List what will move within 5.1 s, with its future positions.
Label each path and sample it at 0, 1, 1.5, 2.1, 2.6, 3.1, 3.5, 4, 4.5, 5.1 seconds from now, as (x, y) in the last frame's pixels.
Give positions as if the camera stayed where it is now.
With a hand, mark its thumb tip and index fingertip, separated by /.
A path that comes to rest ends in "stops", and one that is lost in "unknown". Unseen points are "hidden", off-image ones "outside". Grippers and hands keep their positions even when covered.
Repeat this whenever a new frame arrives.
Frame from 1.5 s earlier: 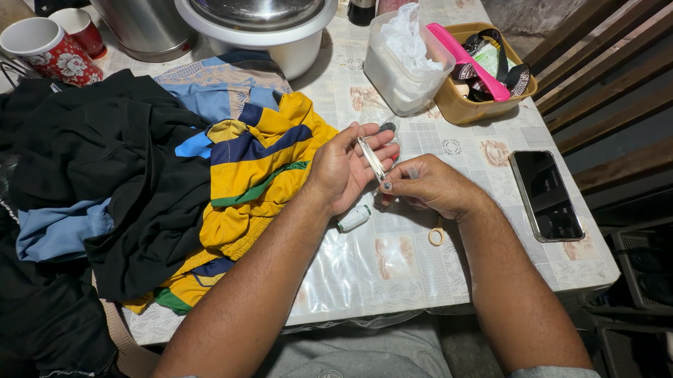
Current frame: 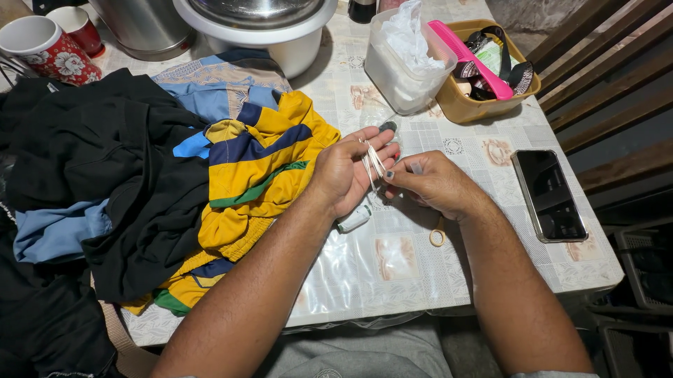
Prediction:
bundle of sewing needles: (372, 161) (367, 162) (369, 164) (370, 171) (374, 183) (375, 186) (371, 187) (363, 173) (355, 171) (364, 145)
clear plastic needle tube: (410, 170) (412, 164) (425, 155) (420, 163) (407, 138) (395, 144) (415, 145) (458, 126) (452, 137) (402, 183)
left hand: (364, 143)/(377, 129) (353, 132)/(373, 127) (362, 138)/(371, 129) (371, 145)/(374, 131) (383, 160)/(379, 139) (385, 166)/(386, 144) (384, 166)/(392, 153) (363, 150)/(376, 147) (360, 140)/(366, 133) (335, 89)/(350, 99)
right hand: (388, 177)/(387, 189) (394, 172)/(394, 176) (406, 157)/(403, 168) (398, 168)/(397, 179) (389, 147)/(388, 155) (390, 150)/(390, 159) (421, 133)/(427, 141) (449, 129)/(454, 139) (427, 144)/(425, 145) (385, 183)/(375, 184)

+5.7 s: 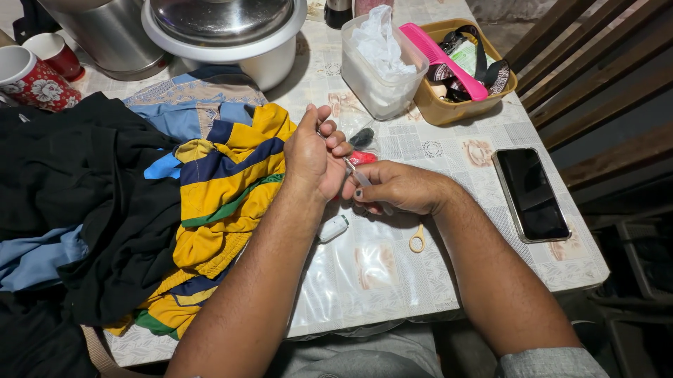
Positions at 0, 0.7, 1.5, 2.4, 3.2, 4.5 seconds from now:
left hand: (311, 106)/(326, 112) (314, 112)/(327, 111) (316, 113)/(328, 111) (328, 119)/(341, 115) (329, 125)/(339, 118) (343, 139)/(350, 127)
right hand: (357, 198)/(350, 202) (350, 193)/(350, 197) (349, 190)/(351, 197) (349, 182)/(350, 189) (351, 189)/(349, 184) (352, 175)/(352, 184)

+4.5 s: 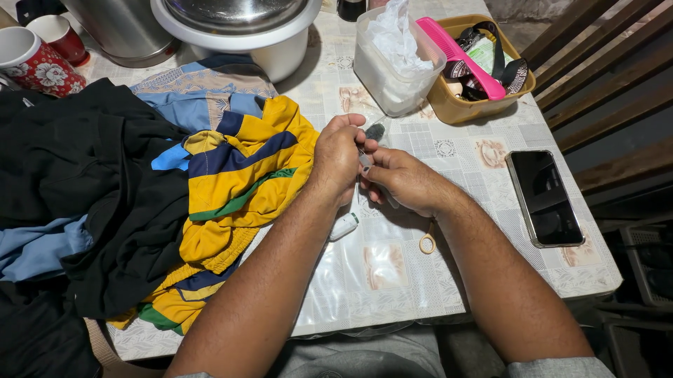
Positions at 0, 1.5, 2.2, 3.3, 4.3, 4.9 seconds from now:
bundle of sewing needles: (362, 155) (384, 142) (387, 151) hidden hidden hidden
clear plastic needle tube: (379, 182) (402, 165) (403, 169) (417, 138) (437, 129) (437, 128)
left hand: (355, 134)/(363, 122) (376, 125)/(355, 95) (371, 143)/(375, 80) (376, 179)/(368, 179) (386, 198)/(380, 184) (390, 200)/(381, 182)
right hand: (364, 171)/(363, 181) (391, 163)/(385, 165) (389, 164)/(384, 167) (414, 132)/(407, 121) (428, 123)/(425, 110) (430, 118)/(426, 109)

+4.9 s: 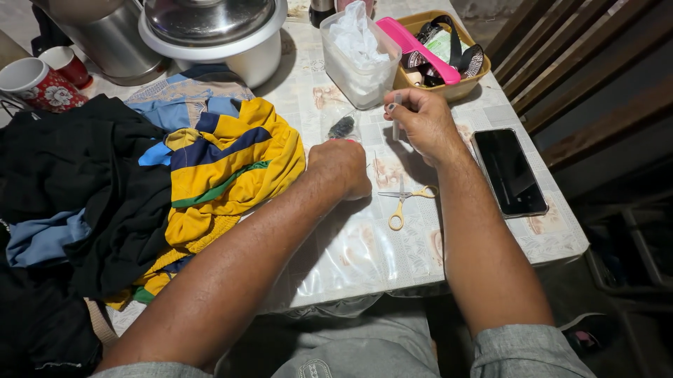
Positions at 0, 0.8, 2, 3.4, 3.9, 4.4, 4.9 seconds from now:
clear plastic needle tube: (396, 118) (397, 117) (398, 114) (373, 132) (380, 122) (367, 129) (361, 118)
small red cap: hidden hidden hidden (313, 183) (313, 181) (342, 92) (345, 97)
left hand: (357, 186)/(350, 171) (374, 181)/(363, 159) (370, 171)/(360, 143) (355, 108)/(361, 90) (310, 187)/(316, 179) (345, 99)/(346, 87) (346, 102)/(345, 93)
right hand: (389, 108)/(385, 101) (389, 108)/(385, 100) (390, 104)/(386, 98) (365, 125)/(357, 115) (377, 117)/(372, 108) (362, 130)/(354, 120) (356, 128)/(350, 119)

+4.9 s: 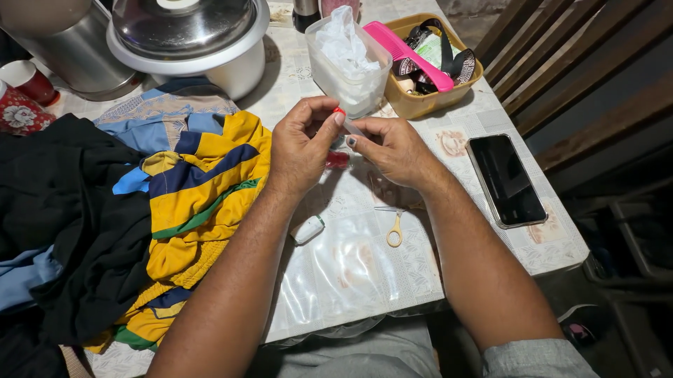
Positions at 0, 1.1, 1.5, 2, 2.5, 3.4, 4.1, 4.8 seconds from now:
clear plastic needle tube: (355, 130) (354, 135) (354, 138) (356, 136) (356, 140) (404, 140) stops
small red cap: (339, 111) (329, 124) (330, 126) (341, 121) (346, 129) (381, 131) stops
packet of red and black thread: (336, 152) (336, 152) (336, 152) (336, 152) (336, 152) (336, 146) (335, 141) (331, 139)
left hand: (340, 116)/(338, 106) (331, 127)/(331, 104) (329, 128)/(333, 105) (339, 124)/(340, 115) (340, 133)/(341, 123) (343, 165)/(340, 135) (343, 162)/(335, 137) (342, 159)/(334, 137)
right hand: (351, 142)/(343, 132) (348, 143)/(342, 131) (346, 145)/(340, 132) (345, 138)/(340, 122) (345, 142)/(341, 131) (432, 94)/(436, 82) (448, 76)/(451, 63) (355, 69)/(356, 54)

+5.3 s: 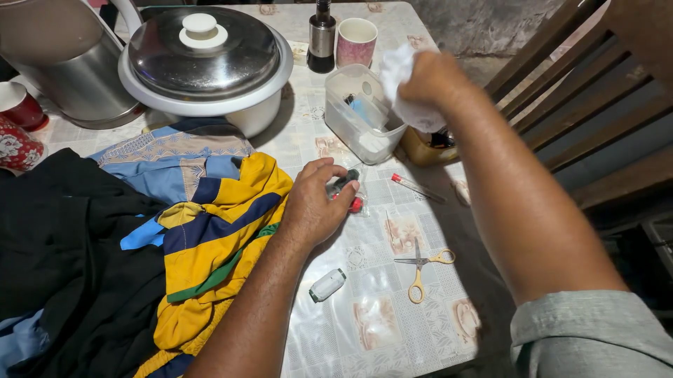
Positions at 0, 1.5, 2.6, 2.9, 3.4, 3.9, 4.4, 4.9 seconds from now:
translucent plastic tub: (363, 118) (340, 162) (350, 168) stops
crumpled white plastic bag: (405, 86) (390, 125) (395, 119) (395, 119) (396, 118) (395, 119) (393, 119) (388, 126)
packet of red and black thread: (350, 193) (346, 215) stops
small translucent plastic case: hidden (334, 155) (305, 129) (325, 161) hidden hidden hidden (346, 202)
blue pill blister pack: (359, 108) (359, 108) (359, 108) (359, 108) (359, 108) (330, 136) hidden hidden
left hand: (354, 187)/(344, 175) (313, 185)/(317, 145) (297, 154)/(293, 126) (308, 177)/(309, 145) (362, 168)/(358, 152) (360, 176)/(326, 146) (358, 176)/(328, 156) (339, 223)/(335, 193)
right hand: (406, 86)/(416, 67) (389, 143)/(384, 131) (394, 138)/(388, 123) (393, 137)/(388, 124) (392, 136)/(386, 121) (392, 135)/(384, 119) (394, 139)/(385, 120) (391, 147)/(384, 128)

